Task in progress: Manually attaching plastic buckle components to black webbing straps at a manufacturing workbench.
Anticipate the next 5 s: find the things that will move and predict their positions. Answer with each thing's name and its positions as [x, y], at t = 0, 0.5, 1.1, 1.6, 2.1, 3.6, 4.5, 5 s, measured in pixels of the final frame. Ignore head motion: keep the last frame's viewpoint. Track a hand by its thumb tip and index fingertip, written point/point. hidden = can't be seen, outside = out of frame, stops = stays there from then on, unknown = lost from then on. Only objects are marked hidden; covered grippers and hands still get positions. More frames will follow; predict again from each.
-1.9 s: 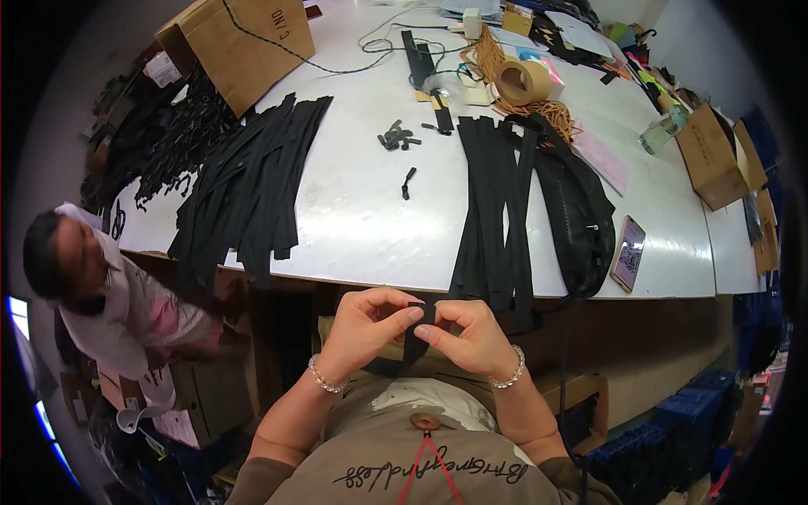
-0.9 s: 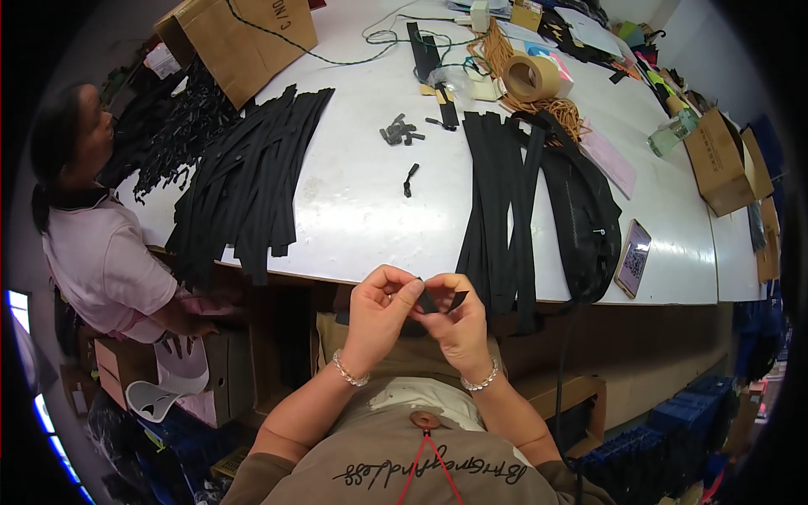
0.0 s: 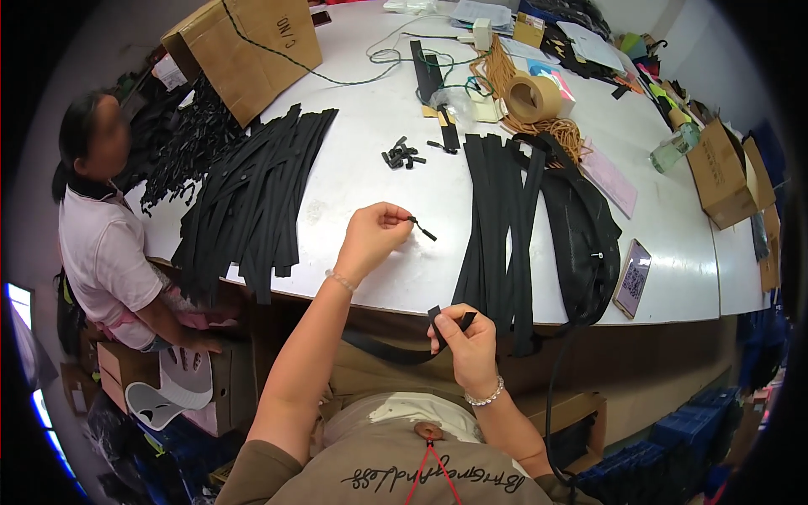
black webbing strap: [401, 356] [412, 350] [409, 355] [408, 350] [397, 365] [419, 353] [424, 359] [420, 372]
small black slider buckle with pull tab: [422, 229] [427, 311] [424, 317] [415, 321] [409, 324] [408, 335] stops
left hand: [406, 229]/[404, 224] [425, 314]/[427, 306] [420, 320]/[426, 309] [412, 319]/[413, 307] [405, 321]/[409, 308] [407, 333]/[414, 327] [409, 338]/[416, 332] [413, 339]/[421, 327]
right hand: [439, 320]/[437, 321] [446, 313]/[445, 306] [445, 323]/[449, 317] [433, 330]/[438, 324] [423, 338]/[420, 337] [425, 345]/[425, 357] [428, 347]/[425, 356] [427, 345]/[421, 350]

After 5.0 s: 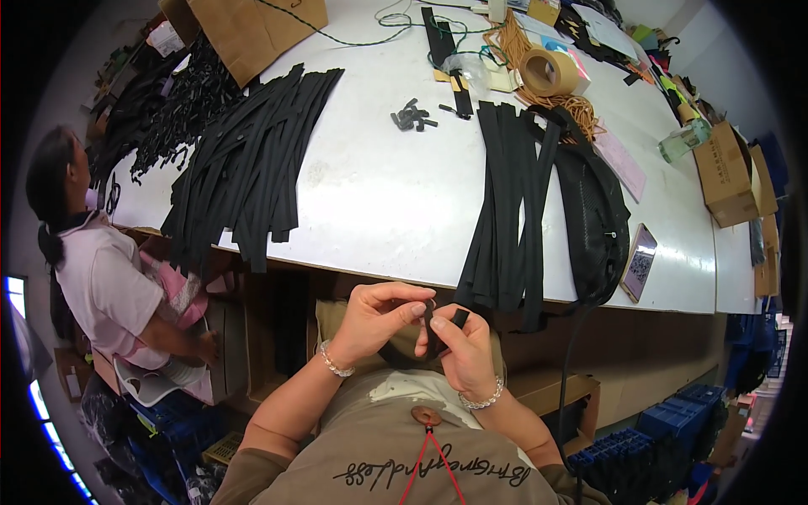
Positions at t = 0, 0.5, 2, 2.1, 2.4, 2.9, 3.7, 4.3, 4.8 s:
black webbing strap: [429, 347] [435, 337] [426, 315] [425, 313] [405, 304] [451, 355] [430, 341] stops
small black slider buckle with pull tab: [429, 307] [433, 309] hidden hidden hidden [479, 332] hidden hidden hidden
left hand: [422, 311]/[431, 298] [427, 312]/[437, 301] [424, 309]/[427, 293] [422, 305]/[427, 284] [399, 282]/[406, 265] [447, 324]/[464, 306] [430, 315]/[441, 307] [429, 323]/[441, 317] [426, 320]/[435, 313]
right hand: [438, 318]/[431, 323] [437, 321]/[434, 327] [441, 312]/[440, 298] [446, 315]/[445, 304] [438, 336]/[437, 324] [485, 341]/[480, 337] [451, 324]/[458, 335] [450, 329]/[458, 340] [445, 328]/[447, 331]

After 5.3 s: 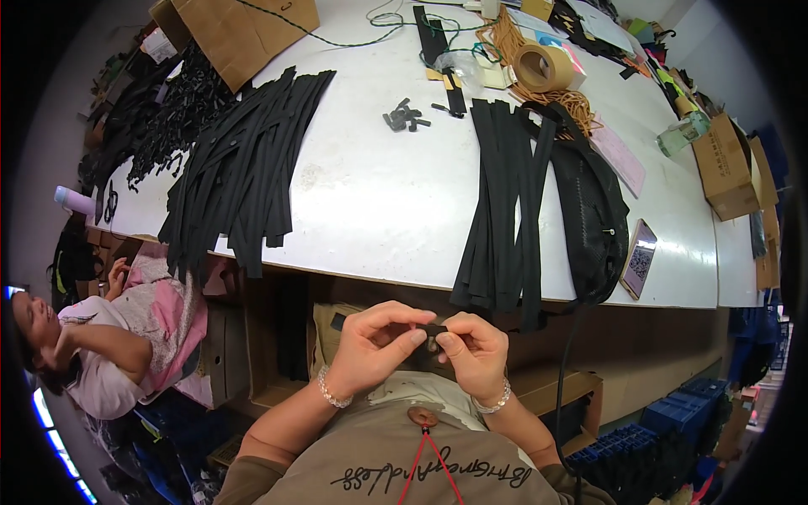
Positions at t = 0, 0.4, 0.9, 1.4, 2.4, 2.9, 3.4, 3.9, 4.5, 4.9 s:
black webbing strap: [423, 345] [423, 336] [419, 330] [414, 321] [407, 319] [396, 313] [406, 316] [421, 337] [419, 335] [414, 328]
small black slider buckle with pull tab: hidden [428, 328] [428, 335] [426, 341] [425, 345] [423, 342] [428, 345] [428, 323] [423, 325] [426, 340]
left hand: [423, 336]/[429, 325] [411, 349]/[416, 343] [417, 357]/[421, 346] [419, 365]/[415, 352] [422, 361]/[416, 353] [425, 364]/[417, 357] [427, 358]/[417, 351] [421, 350]/[420, 343] [415, 351]/[416, 347] [413, 353]/[418, 352]
right hand: [441, 336]/[441, 337] [438, 347]/[440, 338] [436, 351]/[438, 346] [435, 360]/[440, 350] [431, 364]/[434, 351] [427, 371]/[431, 354] [429, 365]/[435, 352] [434, 351]/[434, 335] [430, 362]/[430, 345] [433, 363]/[439, 345]

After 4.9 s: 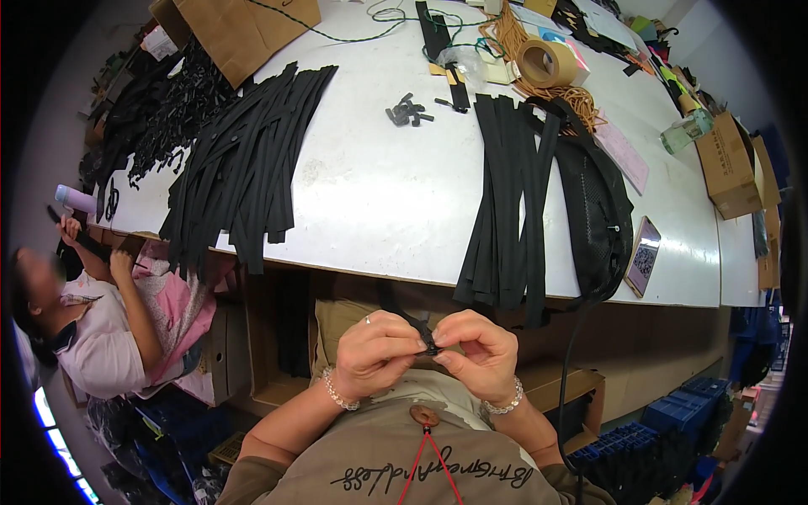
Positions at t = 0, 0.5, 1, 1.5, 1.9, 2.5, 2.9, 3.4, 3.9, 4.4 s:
black webbing strap: [417, 324] [422, 333] [420, 339] [421, 330] [425, 327] [409, 339] [410, 342] [415, 349] stops
small black slider buckle with pull tab: [429, 336] [429, 329] [427, 320] [425, 310] [435, 319] hidden hidden hidden hidden hidden
left hand: [416, 349]/[420, 348] [423, 341]/[418, 335] [413, 319]/[409, 319] [422, 335]/[421, 329] [418, 334]/[418, 321] [411, 321]/[415, 308] [411, 325]/[415, 313] [413, 334]/[414, 325] stops
right hand: [437, 359]/[442, 342] [441, 340]/[445, 335] [441, 327]/[444, 325] [441, 342]/[433, 321] [441, 344]/[439, 329] [439, 325]/[431, 326] [433, 331]/[435, 337] [429, 342]/[440, 349] stops

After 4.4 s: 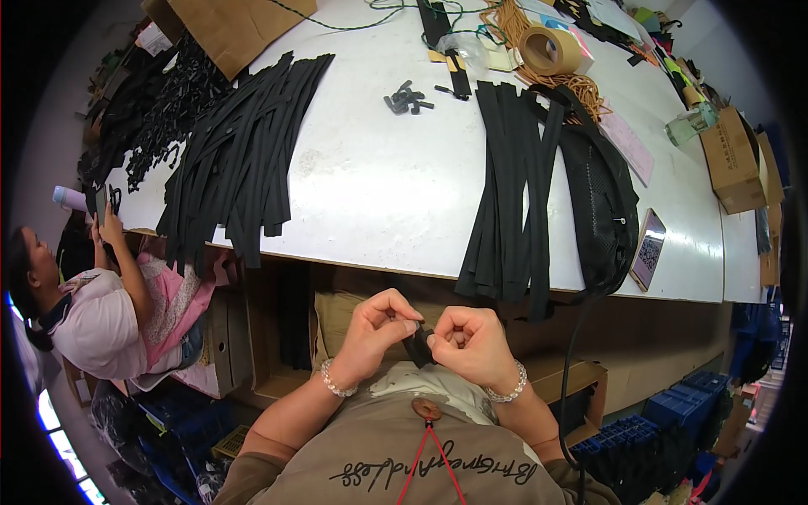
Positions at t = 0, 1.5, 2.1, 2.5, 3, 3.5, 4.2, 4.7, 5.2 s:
black webbing strap: [418, 347] [422, 356] [416, 314] [412, 312] [410, 314] [417, 341] [421, 335] [422, 336] [411, 328]
left hand: [414, 331]/[414, 324] [419, 340]/[421, 335] [416, 349]/[411, 348] [415, 350]/[409, 351] [419, 356]/[423, 346] [423, 350]/[426, 331] [420, 336]/[428, 310] [421, 321]/[429, 304] [411, 301]/[422, 290]
right hand: [430, 342]/[446, 349] [432, 342]/[439, 348] [439, 344]/[441, 338] [438, 347]/[440, 338] [440, 352]/[441, 348] [438, 344]/[438, 340] [430, 332]/[431, 335] [432, 318]/[433, 326] [433, 313]/[438, 329]

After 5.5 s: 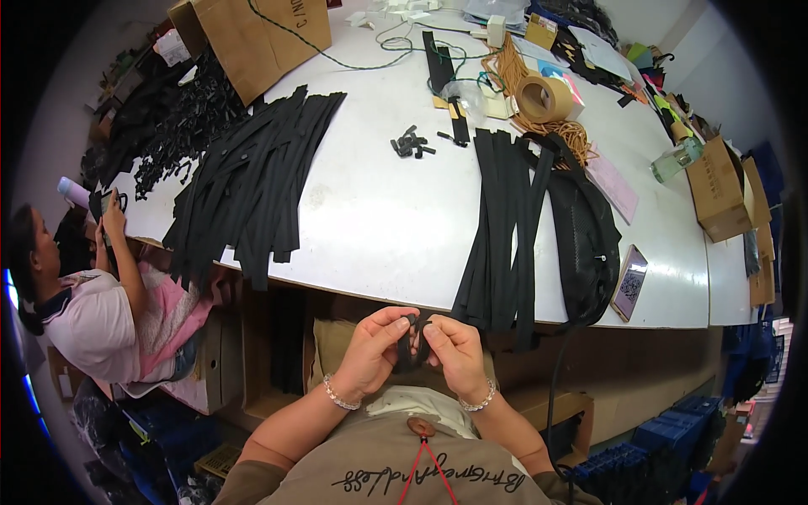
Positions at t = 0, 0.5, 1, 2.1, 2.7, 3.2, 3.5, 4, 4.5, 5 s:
black webbing strap: [410, 351] [408, 340] [407, 338] [422, 333] [424, 332] [426, 340] [423, 333] [421, 341] [416, 339] [413, 350]
small black slider buckle with pull tab: hidden hidden hidden [422, 317] [424, 324] [428, 324] [426, 324] [424, 331] [422, 336] hidden
left hand: [405, 322]/[416, 315] [403, 313]/[410, 306] [406, 311]/[408, 307] [421, 343]/[425, 329] [418, 354]/[423, 346] [421, 354]/[426, 338] [421, 354]/[428, 342] [416, 350]/[420, 335] [414, 359]/[411, 344] [412, 344]/[409, 336]
right hand: [429, 329]/[424, 346] [420, 322]/[427, 340] [418, 321]/[427, 334] [436, 339]/[438, 331] [439, 347]/[437, 340] [439, 348]/[437, 341] [440, 349]/[438, 342] [429, 348]/[432, 346] [431, 353]/[431, 348] [423, 344]/[422, 341]

